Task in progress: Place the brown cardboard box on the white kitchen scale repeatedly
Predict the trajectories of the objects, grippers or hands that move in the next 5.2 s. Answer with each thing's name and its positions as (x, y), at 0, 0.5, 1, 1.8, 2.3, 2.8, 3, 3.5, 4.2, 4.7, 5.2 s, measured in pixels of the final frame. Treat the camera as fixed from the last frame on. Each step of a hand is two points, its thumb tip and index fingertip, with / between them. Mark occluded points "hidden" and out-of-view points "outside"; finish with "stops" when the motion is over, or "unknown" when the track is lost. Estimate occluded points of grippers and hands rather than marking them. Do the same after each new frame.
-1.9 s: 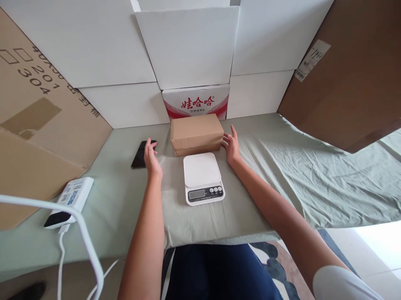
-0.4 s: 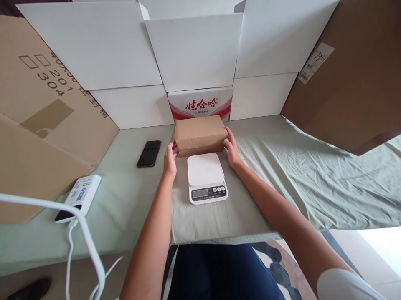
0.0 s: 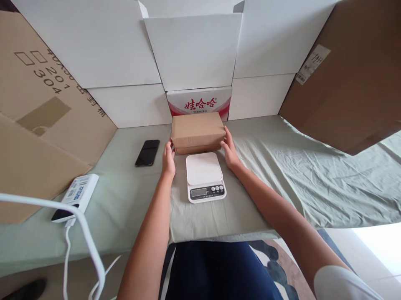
brown cardboard box: (198, 133) (205, 152) (203, 154) (203, 155) (202, 154) (198, 133) stops
left hand: (167, 144)/(173, 138) (162, 187)/(173, 161) (161, 188)/(171, 164) (160, 188)/(169, 164) (160, 185)/(172, 164) (151, 138)/(172, 135) (150, 143)/(168, 139) (154, 147)/(168, 140) (157, 148)/(172, 142) (156, 148)/(171, 141) (158, 144)/(166, 142)
right hand: (221, 141)/(223, 127) (235, 171)/(242, 146) (234, 170)/(238, 148) (239, 168)/(244, 146) (237, 168)/(237, 147) (222, 138)/(223, 123) (221, 140)/(221, 127) (223, 138)/(222, 127) (227, 137)/(225, 131) (244, 137)/(237, 133) (244, 136)/(237, 133)

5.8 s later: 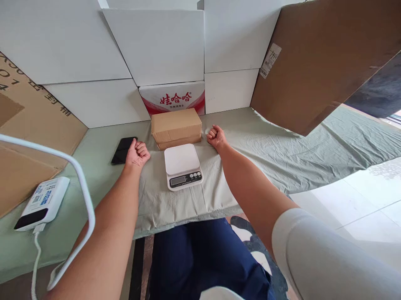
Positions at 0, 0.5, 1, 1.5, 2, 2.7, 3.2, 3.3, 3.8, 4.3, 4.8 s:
brown cardboard box: (177, 128) (177, 128) (177, 128) (177, 128) (177, 128) (180, 125) (176, 130) (178, 139) (180, 143) stops
left hand: (136, 139)/(134, 148) (144, 142)/(136, 149) (146, 141)/(140, 141) (147, 143)/(141, 138) (145, 141)/(142, 135) (159, 143)/(154, 135) (149, 154)/(143, 144) (149, 165)/(143, 153) (151, 172)/(146, 158) (107, 181)/(90, 171) (136, 169)/(135, 155)

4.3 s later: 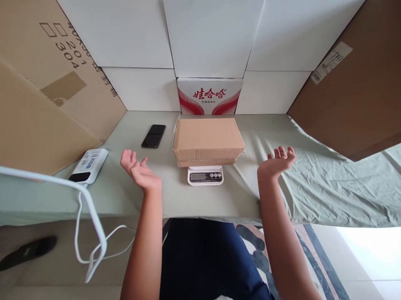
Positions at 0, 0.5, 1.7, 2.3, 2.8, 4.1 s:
brown cardboard box: (208, 142) (208, 142) (206, 123) stops
left hand: (139, 163)/(127, 151) (164, 158)/(165, 144) (181, 132)/(182, 126) (177, 131)/(179, 126) stops
right hand: (286, 152)/(284, 147) (255, 145)/(248, 142) (223, 131)/(226, 121) (228, 130)/(232, 123) stops

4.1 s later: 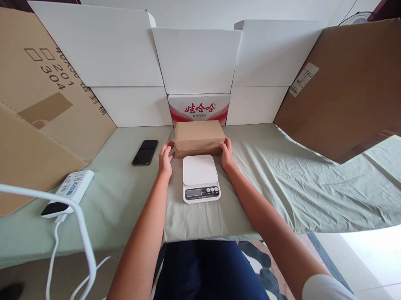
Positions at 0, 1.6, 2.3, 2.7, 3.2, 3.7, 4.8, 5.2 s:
brown cardboard box: (199, 137) (198, 134) (202, 154) stops
left hand: (170, 146)/(172, 141) (165, 153)/(167, 145) (167, 176)/(170, 165) (163, 176)/(166, 166) (163, 177)/(166, 166) (157, 177)/(160, 170) (166, 175)/(159, 186) (167, 175)/(162, 185)
right hand: (221, 142)/(221, 137) (220, 152)/(223, 137) (228, 167)/(229, 153) (227, 168)/(228, 155) (228, 168)/(228, 155) (242, 160)/(238, 153) (239, 158)/(232, 165) (240, 155)/(233, 165)

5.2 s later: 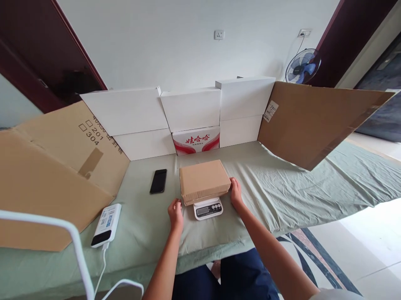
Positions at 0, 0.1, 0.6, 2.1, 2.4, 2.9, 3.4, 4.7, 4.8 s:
left hand: (181, 200)/(178, 208) (181, 200)/(178, 208) (181, 201)/(180, 207) (180, 199)/(180, 200) (181, 199)/(180, 198) (181, 199)/(181, 198) (181, 198)/(182, 196) (182, 199)/(182, 194) (181, 195)/(182, 190)
right hand: (232, 178)/(229, 185) (233, 177)/(229, 185) (233, 177)/(229, 183) (232, 177)/(229, 185) (233, 176)/(228, 182) (231, 177)/(228, 182) (231, 176)/(228, 182) (230, 185)/(225, 176) (227, 183)/(226, 170)

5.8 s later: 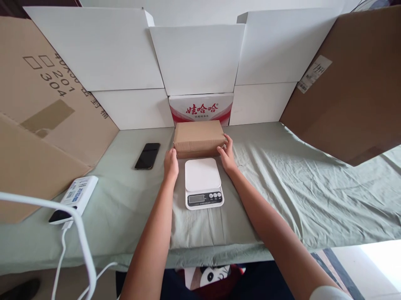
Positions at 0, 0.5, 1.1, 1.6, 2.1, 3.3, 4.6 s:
left hand: (173, 148)/(177, 151) (168, 148)/(172, 147) (168, 148)/(174, 146) (177, 152)/(176, 147) stops

